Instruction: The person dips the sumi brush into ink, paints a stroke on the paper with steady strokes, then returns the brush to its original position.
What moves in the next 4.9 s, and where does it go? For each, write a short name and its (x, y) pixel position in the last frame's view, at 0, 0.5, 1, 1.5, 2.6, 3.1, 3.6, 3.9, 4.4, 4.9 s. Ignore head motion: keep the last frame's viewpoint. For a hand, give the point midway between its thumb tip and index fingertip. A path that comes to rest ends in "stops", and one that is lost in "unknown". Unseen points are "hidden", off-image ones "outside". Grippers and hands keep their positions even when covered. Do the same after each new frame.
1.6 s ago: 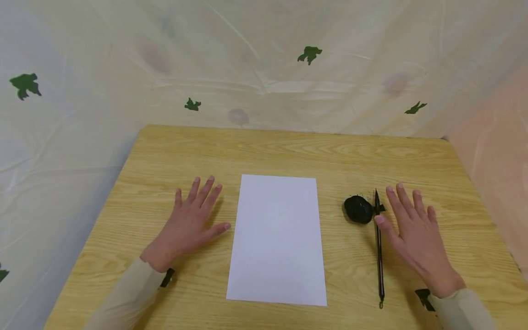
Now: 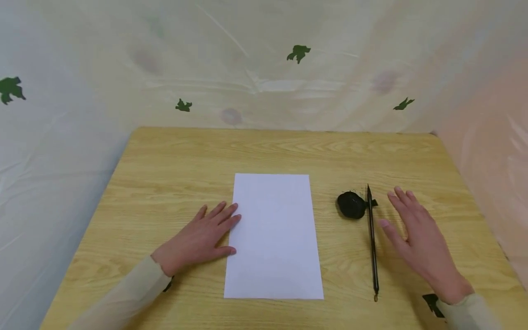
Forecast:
black sumi brush: (372, 240) (372, 240) (372, 240) (373, 240) (373, 237) (397, 222) (427, 204) (415, 194) (399, 191) (396, 190)
right hand: (386, 208) (385, 224) (375, 233) (372, 237) (380, 237) unknown

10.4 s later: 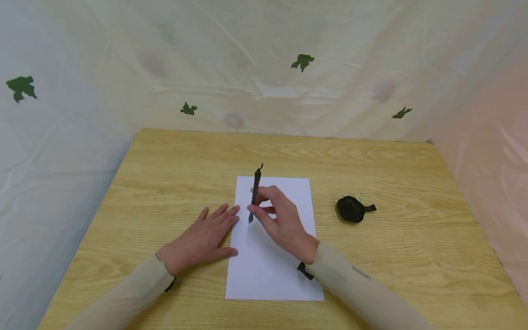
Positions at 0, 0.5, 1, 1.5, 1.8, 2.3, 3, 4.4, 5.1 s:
black sumi brush: (254, 196) (252, 198) (250, 199) (250, 201) (251, 201) (255, 201) (260, 201) (268, 200) (272, 201)
right hand: (252, 202) (249, 204) (248, 205) (249, 206) (250, 207) (253, 207) (258, 206) (266, 205) (269, 205)

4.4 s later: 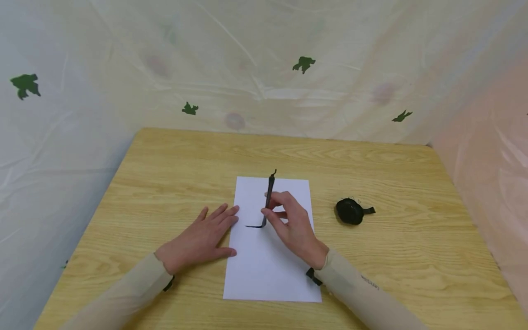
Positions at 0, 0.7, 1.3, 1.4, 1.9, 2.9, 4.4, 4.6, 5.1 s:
black sumi brush: (268, 201) (272, 202) (275, 201) (275, 201) (278, 202) (282, 203) (291, 203) stops
right hand: (266, 206) (268, 206) (273, 206) (273, 206) (276, 206) (280, 206) (288, 206) stops

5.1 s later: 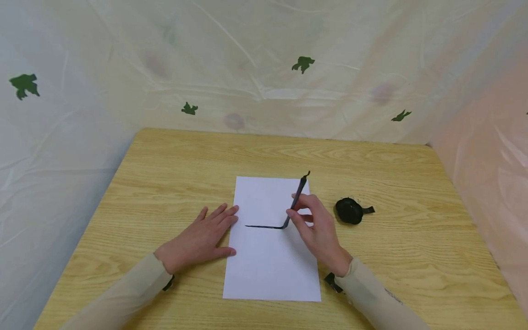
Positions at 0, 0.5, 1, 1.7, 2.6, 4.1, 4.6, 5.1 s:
black sumi brush: (295, 203) (297, 204) (299, 203) (303, 202) (307, 202) (314, 203) (316, 203) (330, 198)
right hand: (291, 206) (293, 207) (296, 207) (298, 206) (303, 206) (310, 206) (311, 205) (325, 199)

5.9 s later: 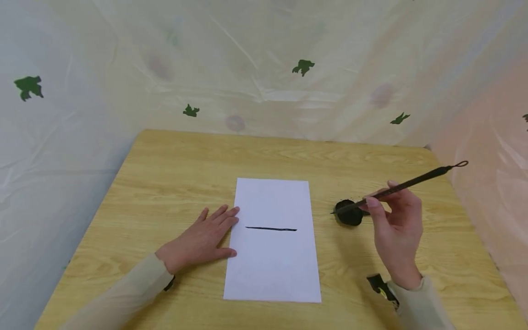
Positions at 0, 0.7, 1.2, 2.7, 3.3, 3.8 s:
black sumi brush: (391, 190) (430, 185) (422, 186) hidden (369, 247) (369, 246)
right hand: (379, 193) (412, 188) (410, 188) unknown

